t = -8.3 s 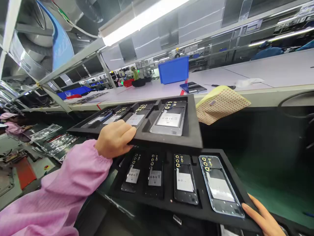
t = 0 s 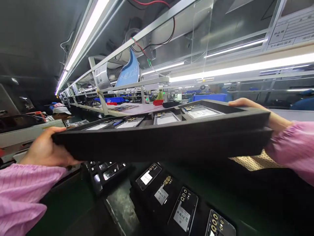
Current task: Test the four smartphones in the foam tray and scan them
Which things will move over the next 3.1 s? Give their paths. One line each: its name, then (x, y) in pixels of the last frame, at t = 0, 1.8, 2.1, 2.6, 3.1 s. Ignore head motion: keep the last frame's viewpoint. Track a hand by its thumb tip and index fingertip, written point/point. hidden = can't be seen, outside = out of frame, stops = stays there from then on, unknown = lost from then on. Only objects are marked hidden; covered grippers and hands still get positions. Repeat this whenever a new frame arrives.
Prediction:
black foam tray of phones: (164, 148) (172, 116) (172, 116) hidden hidden
black foam tray of phones: (164, 125) (176, 110) (176, 110) hidden hidden
left hand: (70, 125)/(79, 131) (177, 206)/(182, 197) outside outside outside

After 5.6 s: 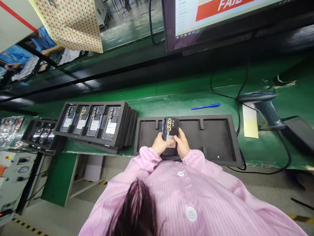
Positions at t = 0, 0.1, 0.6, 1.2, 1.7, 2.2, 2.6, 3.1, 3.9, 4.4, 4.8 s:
stack of smartphones: (170, 133) (173, 132) (181, 135) (179, 136) (180, 135) stops
left hand: (174, 141)/(167, 136) (173, 142)/(167, 135) (175, 143)/(174, 132) (167, 136)/(168, 133) (168, 136)/(168, 134) (168, 136)/(168, 134) (168, 136)/(169, 134) (168, 136)/(168, 134) (168, 136)/(168, 134) (168, 137)/(169, 135) (159, 135)/(167, 134)

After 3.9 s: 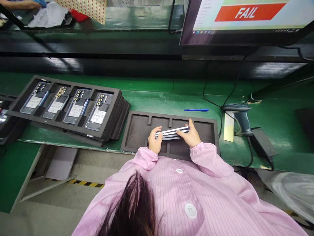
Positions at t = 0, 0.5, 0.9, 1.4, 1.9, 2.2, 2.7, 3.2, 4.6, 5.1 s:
stack of smartphones: (172, 134) (171, 134) (172, 132) (189, 134) (194, 142) (193, 137) (193, 139) (188, 141) (183, 140) (178, 145)
light blue smartphone: hidden hidden hidden hidden hidden hidden hidden hidden (184, 138) (180, 144)
left hand: (160, 133)/(161, 131) (161, 134)/(161, 132) (152, 131)/(158, 131) (181, 128)/(186, 130) (181, 136)/(190, 136) (183, 132)/(190, 132) (183, 134)/(190, 134) (181, 136)/(188, 136) (177, 133)/(186, 137) unknown
right hand: (176, 132)/(189, 119) (175, 128)/(186, 119) (163, 139)/(159, 132) (182, 140)/(186, 130) (212, 139)/(191, 132) (210, 135)/(191, 129) (210, 138)/(193, 129) (180, 142)/(186, 133) (195, 149)/(192, 146) (184, 136)/(180, 125)

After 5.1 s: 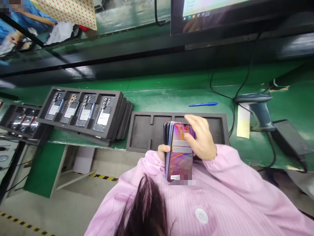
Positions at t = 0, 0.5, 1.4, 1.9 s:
stack of smartphones: (180, 144) (173, 150) (175, 145) (178, 149)
light blue smartphone: (182, 143) (175, 150) (203, 148) (208, 136)
right hand: (184, 135)/(180, 123) (200, 131)/(193, 135) (202, 155)/(193, 136) (196, 126)/(197, 115)

